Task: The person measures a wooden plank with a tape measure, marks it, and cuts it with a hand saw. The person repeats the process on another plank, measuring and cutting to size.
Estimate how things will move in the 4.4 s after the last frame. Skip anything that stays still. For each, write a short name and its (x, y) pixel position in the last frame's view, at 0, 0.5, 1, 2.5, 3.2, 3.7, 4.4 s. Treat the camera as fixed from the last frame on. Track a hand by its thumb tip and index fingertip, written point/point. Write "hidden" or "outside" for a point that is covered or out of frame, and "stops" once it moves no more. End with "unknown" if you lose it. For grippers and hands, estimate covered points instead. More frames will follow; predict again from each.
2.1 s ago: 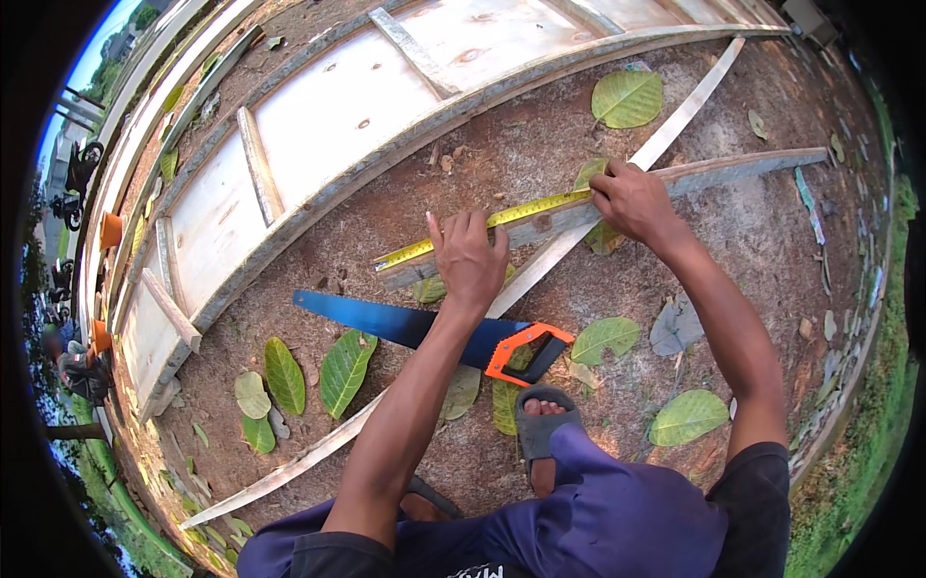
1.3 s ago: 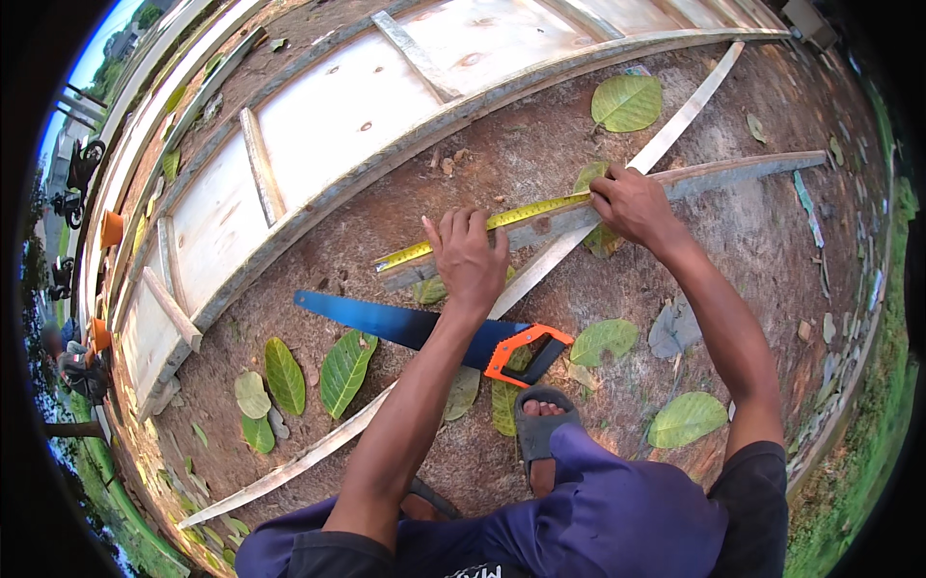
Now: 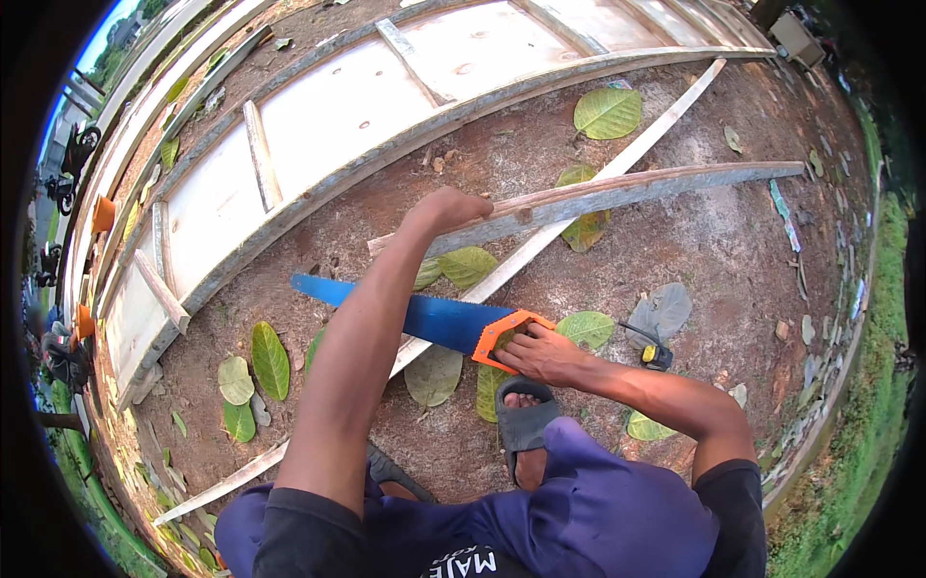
hand saw with orange handle: (441, 321) (568, 345) (592, 314) (535, 277) (545, 288) (538, 274) (542, 278)
left hand: (491, 217)/(470, 214) (484, 216)/(472, 209) (479, 216)/(467, 218) (476, 217)/(459, 222) (476, 218)/(463, 222) (480, 212)/(466, 219) (495, 211)/(453, 237)
right hand: (520, 364)/(503, 351) (646, 398)/(635, 364) (633, 399)/(629, 367) (541, 354)/(555, 320) (546, 369)/(562, 341) (545, 355)/(560, 325) (549, 359)/(562, 325)

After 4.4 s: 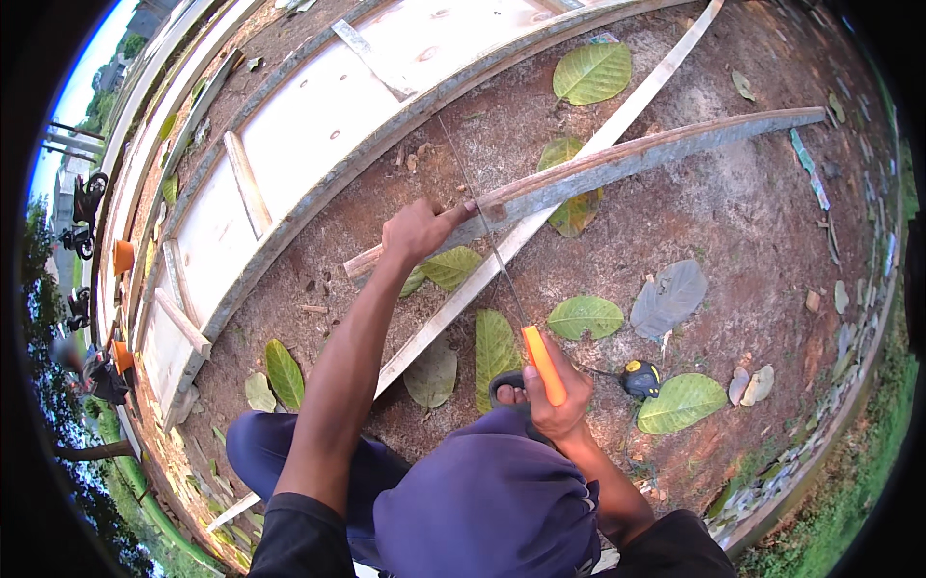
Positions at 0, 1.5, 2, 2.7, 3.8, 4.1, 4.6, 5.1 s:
hand saw with orange handle: (511, 289) (496, 245) (482, 196) (529, 324) (497, 244) (530, 330) (538, 341) (535, 330)
weathered grey wooden plank: (582, 175) (574, 180) (581, 182) (579, 184) (583, 187) (580, 190) (586, 192) (605, 189)
left hand: (474, 208)/(439, 237) (445, 198)/(437, 228) (445, 200)/(438, 227) (436, 206)/(428, 233) (445, 214)/(433, 237) (439, 217)/(431, 244) (441, 217)/(433, 243) (449, 219)/(443, 242)
right hand: (531, 370)/(545, 331) (524, 319)/(531, 286) (500, 266)/(508, 236) (552, 396)/(557, 360) (524, 321)/(529, 291) (552, 396)/(557, 362) (554, 407)/(563, 372) (562, 412)/(564, 381)

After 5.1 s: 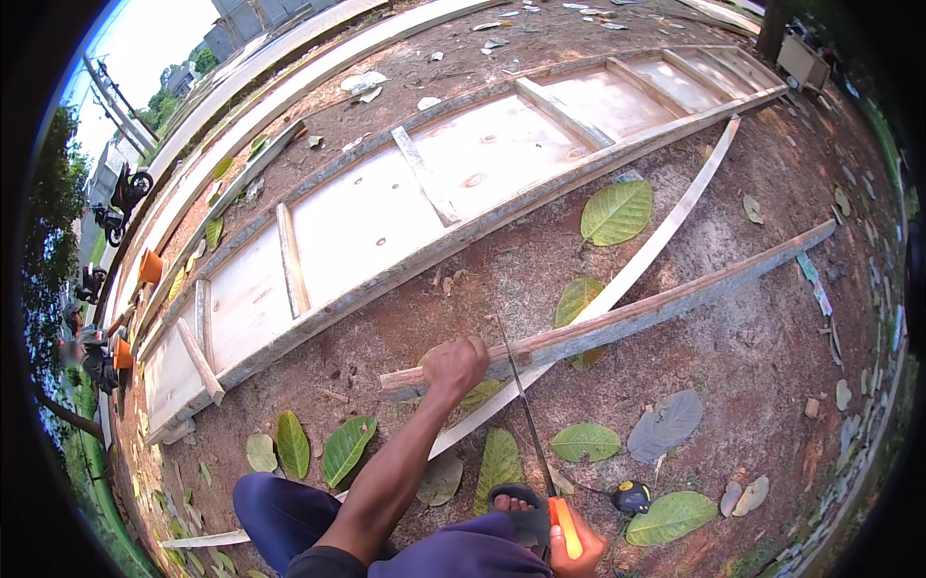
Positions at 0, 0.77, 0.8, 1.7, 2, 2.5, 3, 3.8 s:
hand saw with orange handle: (537, 448) (519, 405) (533, 428) (534, 438) (517, 373) (516, 382) (526, 414) (511, 354)
weathered grey wooden plank: (613, 325) (628, 324) (635, 324) (599, 334) (606, 336) (603, 338) (600, 337) (608, 334)
right hand: (553, 518)/(558, 492) (530, 473)/(542, 449) (541, 491)/(551, 466) (546, 493)/(554, 466) (534, 447)/(542, 424) (530, 458)/(538, 432) (537, 479)/(546, 453) (521, 421)/(532, 396)

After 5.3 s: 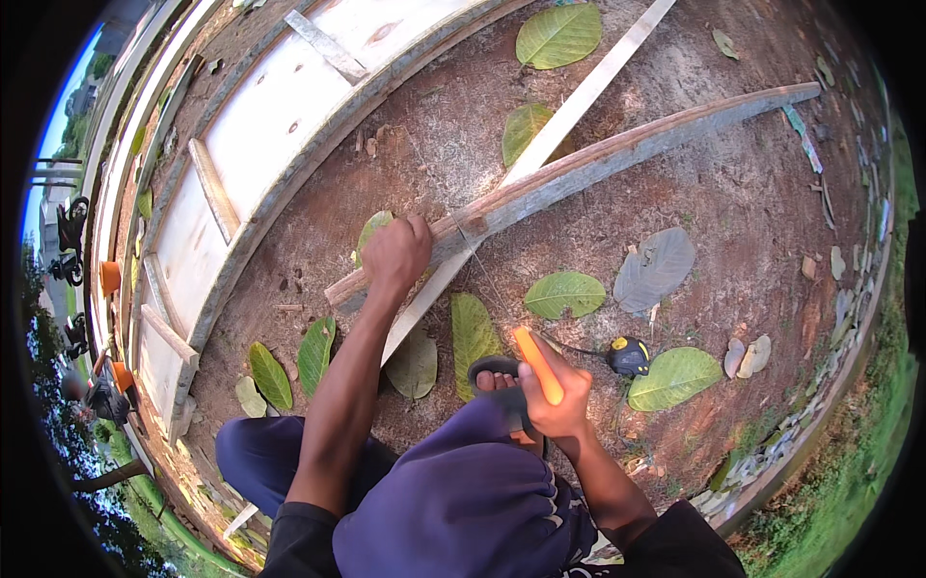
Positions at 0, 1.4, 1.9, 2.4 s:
hand saw with orange handle: (498, 292) (500, 302) (507, 322) (510, 334)
right hand: (519, 362)/(525, 328) (522, 365)/(525, 330) (538, 387)/(542, 353) (540, 395)/(542, 362)

